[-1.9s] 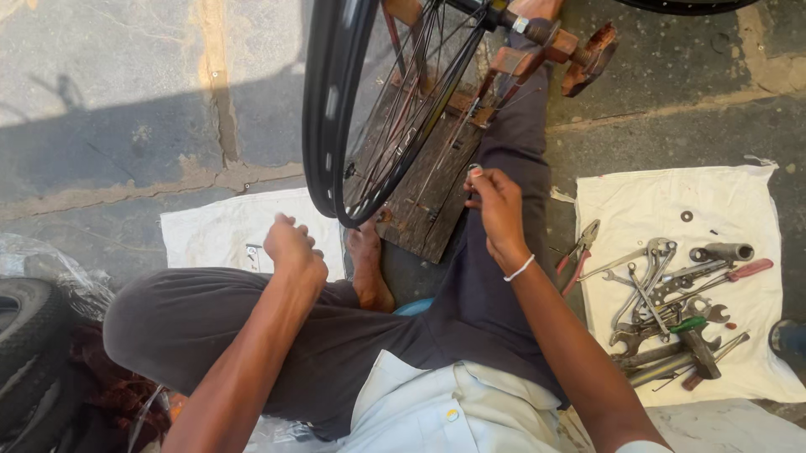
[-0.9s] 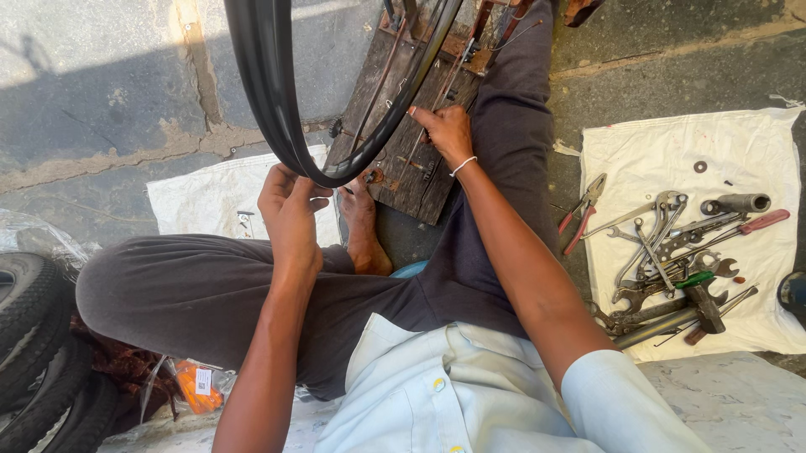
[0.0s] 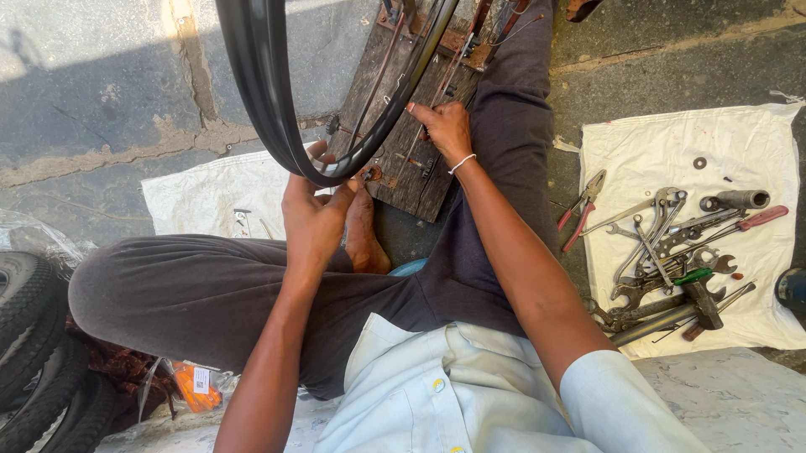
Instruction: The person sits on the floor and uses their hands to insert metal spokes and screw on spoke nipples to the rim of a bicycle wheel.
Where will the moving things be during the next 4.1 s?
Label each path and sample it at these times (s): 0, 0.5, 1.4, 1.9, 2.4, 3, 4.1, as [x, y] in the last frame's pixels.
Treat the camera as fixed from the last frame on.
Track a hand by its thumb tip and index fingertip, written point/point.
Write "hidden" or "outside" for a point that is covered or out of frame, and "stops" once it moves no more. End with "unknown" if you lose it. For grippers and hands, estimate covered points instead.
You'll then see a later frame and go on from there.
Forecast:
black spoked bicycle wheel: [334, 76] [332, 76] [322, 56] [315, 48] outside outside [344, 62]
left hand: [352, 183]/[326, 146] [360, 170]/[337, 155] [335, 138]/[312, 126] [331, 181]/[315, 168] [318, 141]/[250, 64] [320, 85]/[265, 22] [204, 19]/outside
right hand: [404, 101]/[424, 130] [404, 101]/[423, 133] [402, 101]/[422, 133] [408, 115]/[439, 140] [307, 93]/[293, 33] [333, 71]/outside outside

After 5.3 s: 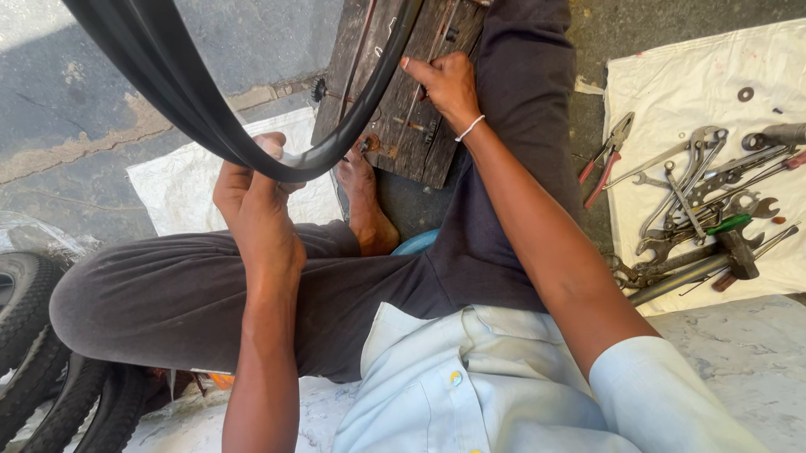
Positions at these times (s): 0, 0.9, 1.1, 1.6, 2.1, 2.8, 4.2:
black spoked bicycle wheel: [258, 69] [253, 73] [254, 75] [248, 72] [248, 66] [280, 66] outside
left hand: [271, 146]/[276, 142] [281, 148]/[282, 143] [321, 167]/[297, 129] [344, 154]/[320, 139] [335, 159]/[311, 142] [211, 74]/[120, 3] [259, 7]/outside
right hand: [402, 58]/[428, 93] [397, 57]/[421, 90] [397, 59]/[423, 92] [396, 59]/[424, 92] [394, 57]/[425, 89] [394, 57]/[422, 90] outside

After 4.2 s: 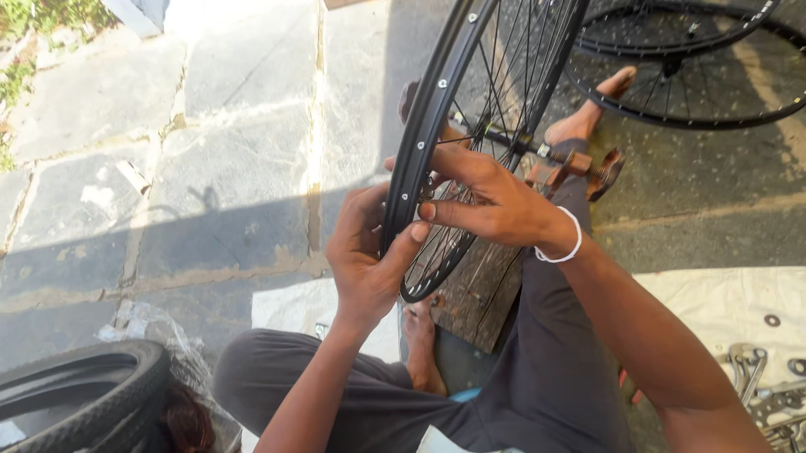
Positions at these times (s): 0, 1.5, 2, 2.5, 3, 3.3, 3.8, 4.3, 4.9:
black spoked bicycle wheel: [479, 126] [446, 227] [419, 240] [412, 253] [404, 249] [400, 249] [395, 248] [393, 248] [413, 253]
left hand: [420, 226]/[397, 185] [447, 168]/[450, 163] [323, 289]/[325, 281] [378, 292]/[375, 290] [381, 295]/[377, 290] [382, 295]/[379, 292] [401, 312]/[384, 282] [420, 303]/[408, 288] [365, 258]/[352, 248]
right hand: [421, 218]/[397, 168] [553, 182]/[557, 179] [484, 268]/[503, 289] [465, 254]/[481, 281] stops

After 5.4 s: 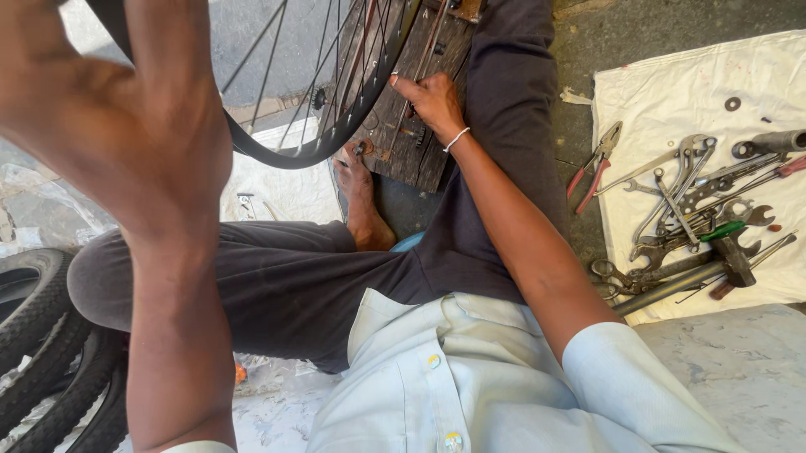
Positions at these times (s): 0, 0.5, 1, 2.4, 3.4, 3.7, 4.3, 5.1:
black spoked bicycle wheel: [277, 65] [256, 69] [268, 46] outside outside outside outside outside
round metal spoke wrench: hidden hidden [370, 108] outside outside outside outside outside
left hand: [158, 3]/outside [325, 155]/[303, 140] [268, 176]/[209, 137] [212, 28]/outside [193, 83]/outside [191, 58]/outside [208, 73]/outside outside
right hand: [386, 76]/[414, 109] [387, 75]/[415, 109] [373, 130]/[377, 109] outside [227, 12]/outside [247, 63]/outside [194, 9]/outside outside

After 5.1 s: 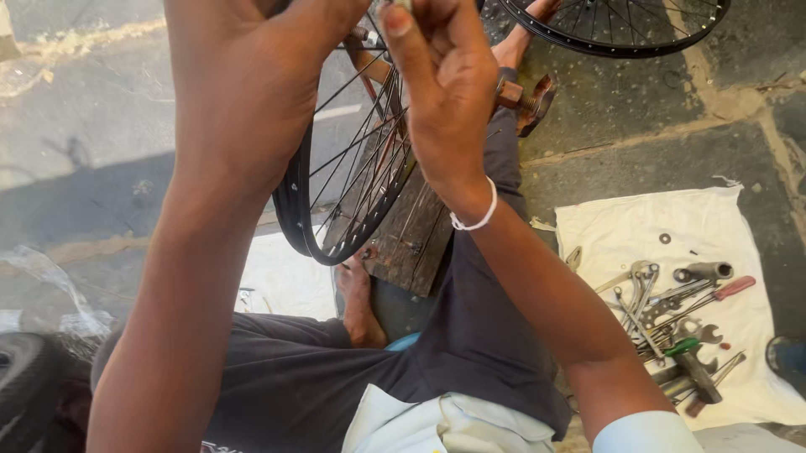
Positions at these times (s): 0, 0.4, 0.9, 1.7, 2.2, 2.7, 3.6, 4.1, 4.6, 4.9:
black spoked bicycle wheel: [359, 126] [348, 160] [321, 191] [311, 212] [303, 213] [301, 213] [303, 214] [317, 224] [330, 223] [301, 216]
round metal spoke wrench: [393, 8] [457, 216] [398, 219] stops
left hand: [339, 21]/[339, 16] [221, 246]/[242, 236] [281, 250]/[284, 250] [294, 255]/[296, 257] [315, 269]/[307, 254] [343, 276]/[323, 247] [346, 264]/[327, 250] [254, 225]/[231, 220] [267, 208]/[228, 191] [341, 262]/[320, 248]
right hand: [398, 42]/[398, 40] [454, 219]/[456, 216] [397, 232]/[398, 220] stops

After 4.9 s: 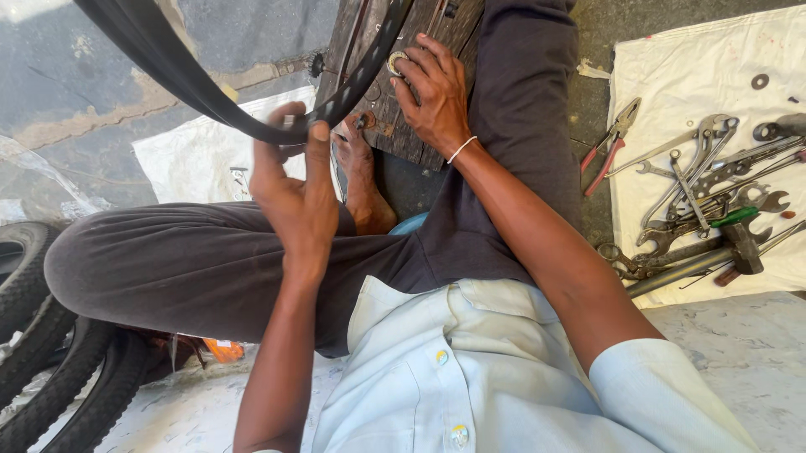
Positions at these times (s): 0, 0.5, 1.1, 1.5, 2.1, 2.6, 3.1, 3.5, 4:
black spoked bicycle wheel: [252, 57] [256, 39] outside outside outside outside outside outside outside
round metal spoke wrench: [398, 64] [398, 63] hidden hidden hidden outside [491, 70] stops
left hand: [319, 124]/[291, 105] [256, 147]/[210, 121] [262, 33]/outside outside outside [176, 4]/outside outside [391, 16]/[369, 31] [391, 14]/[371, 34]
right hand: [397, 81]/[400, 63] [396, 80]/[399, 61] outside outside outside outside [489, 79]/[493, 81] stops

